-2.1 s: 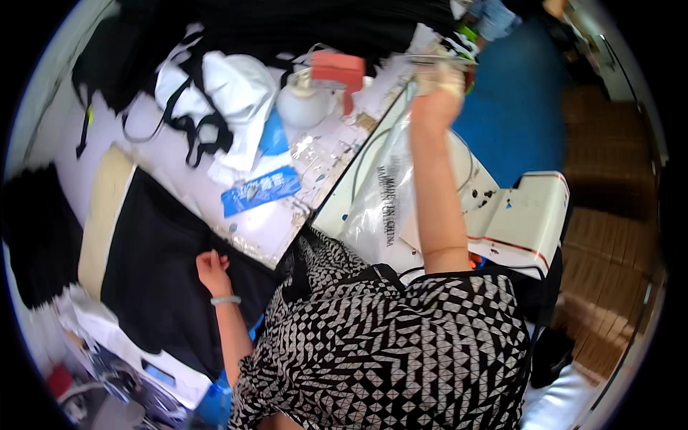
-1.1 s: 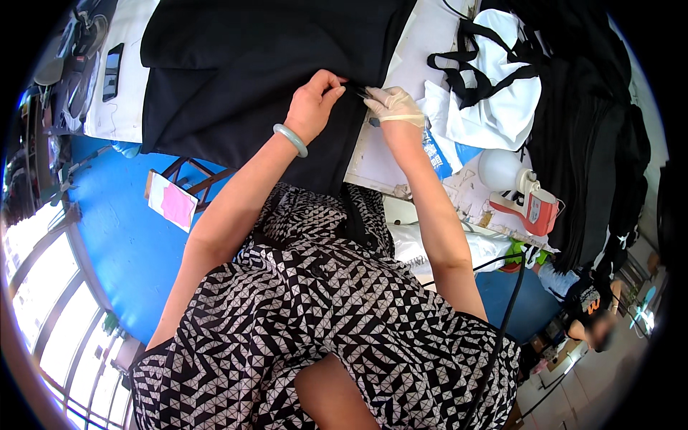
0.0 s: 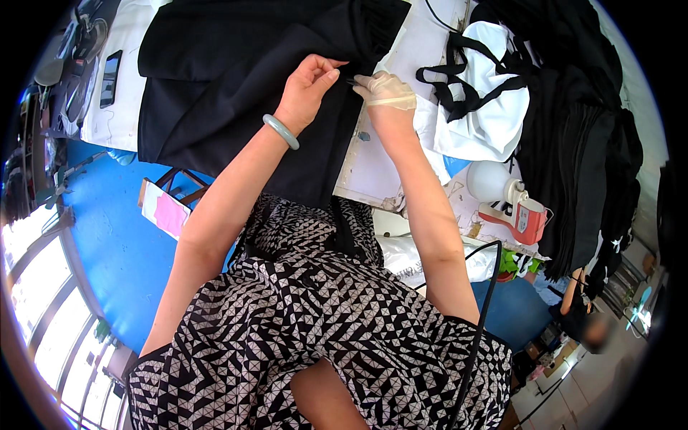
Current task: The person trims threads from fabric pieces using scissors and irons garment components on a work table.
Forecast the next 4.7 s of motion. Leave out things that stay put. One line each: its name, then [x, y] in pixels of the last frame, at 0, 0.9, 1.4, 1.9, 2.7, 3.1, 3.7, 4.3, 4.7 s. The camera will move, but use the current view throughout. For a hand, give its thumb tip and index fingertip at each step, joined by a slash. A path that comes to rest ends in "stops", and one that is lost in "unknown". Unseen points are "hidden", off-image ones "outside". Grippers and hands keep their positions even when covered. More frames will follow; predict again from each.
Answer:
metal thread snips: [356, 82] [412, 103] [382, 84] [367, 75] [384, 70] [385, 80] [379, 80] [373, 80] [379, 79]
left hand: [336, 72]/[332, 73] [337, 61]/[335, 62] [336, 52]/[339, 35] [339, 87]/[347, 55] [329, 75]/[345, 56] [334, 75]/[344, 62] [355, 77]/[344, 77] [345, 77]/[339, 80] [352, 82]/[345, 79]
right hand: [356, 91]/[360, 78] [399, 100]/[397, 103] [378, 90]/[386, 75] [365, 82]/[370, 74] [370, 70]/[382, 60] [373, 78]/[382, 81] [403, 75]/[402, 76] [369, 87]/[376, 75] [371, 85]/[378, 74]

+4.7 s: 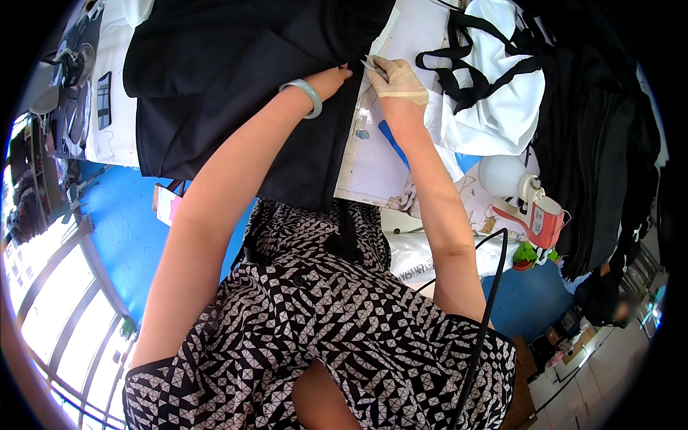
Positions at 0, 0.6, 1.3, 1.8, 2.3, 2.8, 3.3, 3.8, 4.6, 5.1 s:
metal thread snips: [374, 67] [359, 72] [356, 60] [375, 69] [394, 80] [412, 91] [403, 93] [393, 94] stops
stack of black fabric panels: [245, 92] [240, 92] [241, 90] [244, 83] [241, 88] [246, 95] [244, 97] [278, 97] [273, 106] [261, 89]
left hand: [348, 72]/[341, 69] [336, 60]/[336, 68] [338, 59]/[337, 68] [340, 58]/[339, 67] [339, 63]/[338, 70] [355, 82]/[348, 84] [335, 69]/[333, 66] [275, 101]/[259, 82] [198, 177]/[220, 159] [207, 188]/[211, 184]
right hand: [366, 74]/[373, 61] [360, 79]/[363, 63] [356, 68]/[360, 54] [372, 41]/[383, 47] [362, 87]/[374, 88] [402, 83]/[405, 77] [429, 77]/[432, 78] [431, 80]/[443, 67] [361, 47]/[356, 28] [322, 182]/[312, 174]

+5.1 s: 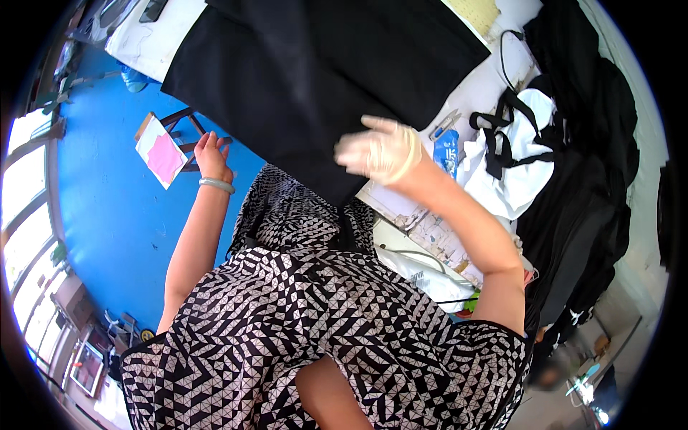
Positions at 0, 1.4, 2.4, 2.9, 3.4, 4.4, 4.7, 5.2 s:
stack of black fabric panels: [323, 81] [323, 81] [323, 81] [337, 70] [317, 71] [341, 60] [320, 52] [315, 60]
left hand: [209, 132]/[213, 130] [270, 140]/[302, 153] [181, 116]/[205, 112] [239, 86]/[240, 65] [283, 191]/[291, 166] [291, 148]/[311, 145] [204, 111]/[237, 99] [214, 115]/[231, 112]
right hand: [352, 173]/[348, 162] [412, 88]/[413, 82] [408, 82]/[413, 77] [443, 60]/[448, 47] [388, 93]/[387, 81] [419, 84]/[423, 76] [420, 71]/[423, 63] [443, 65]/[447, 55]

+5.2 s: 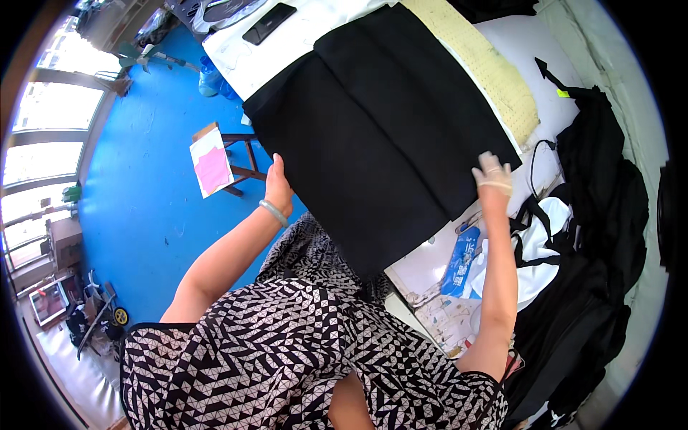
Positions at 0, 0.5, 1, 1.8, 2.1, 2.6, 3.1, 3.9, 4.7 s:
stack of black fabric panels: [376, 140] [399, 138] [399, 138] [382, 141] [397, 150] [406, 154] [405, 150] [412, 156] [442, 127]
left hand: [276, 157]/[290, 159] [271, 149]/[279, 148] [250, 162]/[260, 161] [301, 77]/[286, 64] [322, 89]/[305, 78] [331, 79]/[326, 79] [305, 30]/[297, 35] [318, 97]/[328, 85] [365, 52]/[342, 57]
right hand: [476, 165]/[481, 157] [434, 185]/[432, 181] [408, 219]/[405, 212] [411, 245]/[411, 240] [425, 250]/[425, 247] [438, 259]/[435, 251] [445, 262]/[439, 255] [451, 257]/[466, 244] [469, 225]/[473, 229]

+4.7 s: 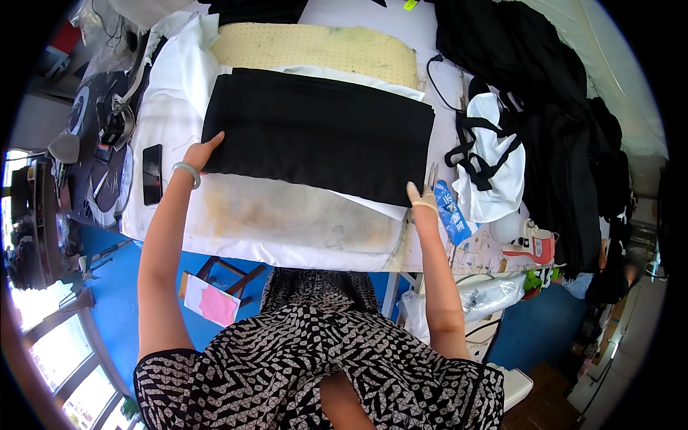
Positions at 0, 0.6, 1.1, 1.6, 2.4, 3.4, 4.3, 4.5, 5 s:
stack of black fabric panels: [320, 134] [321, 183] [328, 188] [333, 184] hidden outside outside outside [588, 14]
left hand: [222, 136]/[214, 152] [230, 209]/[208, 192] [276, 171]/[265, 138] [265, 176]/[274, 156] unknown
right hand: [412, 181]/[422, 179] [415, 202]/[423, 191] [405, 203]/[415, 199] [415, 180]/[419, 165] unknown

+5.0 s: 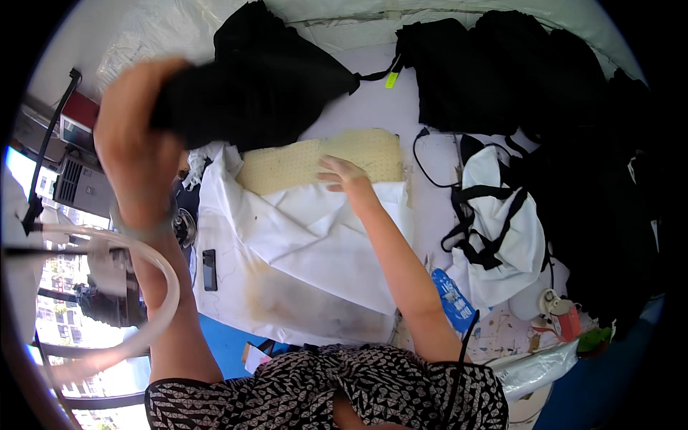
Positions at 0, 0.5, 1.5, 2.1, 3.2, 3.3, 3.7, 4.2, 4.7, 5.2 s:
stack of black fabric panels: [247, 99] [353, 249] [314, 228] [311, 238] [311, 248] [309, 250] [194, 74] [230, 49] [223, 61] [223, 61]
left hand: [171, 107]/[180, 67] [282, 333]/[284, 330] [290, 190]/[287, 191] [249, 294]/[254, 301] [278, 300]/[271, 284] [280, 307]/[272, 287] [179, 148]/[185, 137] [215, 71]/[213, 81] [241, 79]/[234, 88] [230, 137]/[233, 140]
right hand: [333, 165]/[323, 163] [388, 195]/[379, 194] [387, 154]/[398, 143] [356, 172]/[371, 173] [356, 185]/[360, 162] [357, 181]/[350, 154] unknown

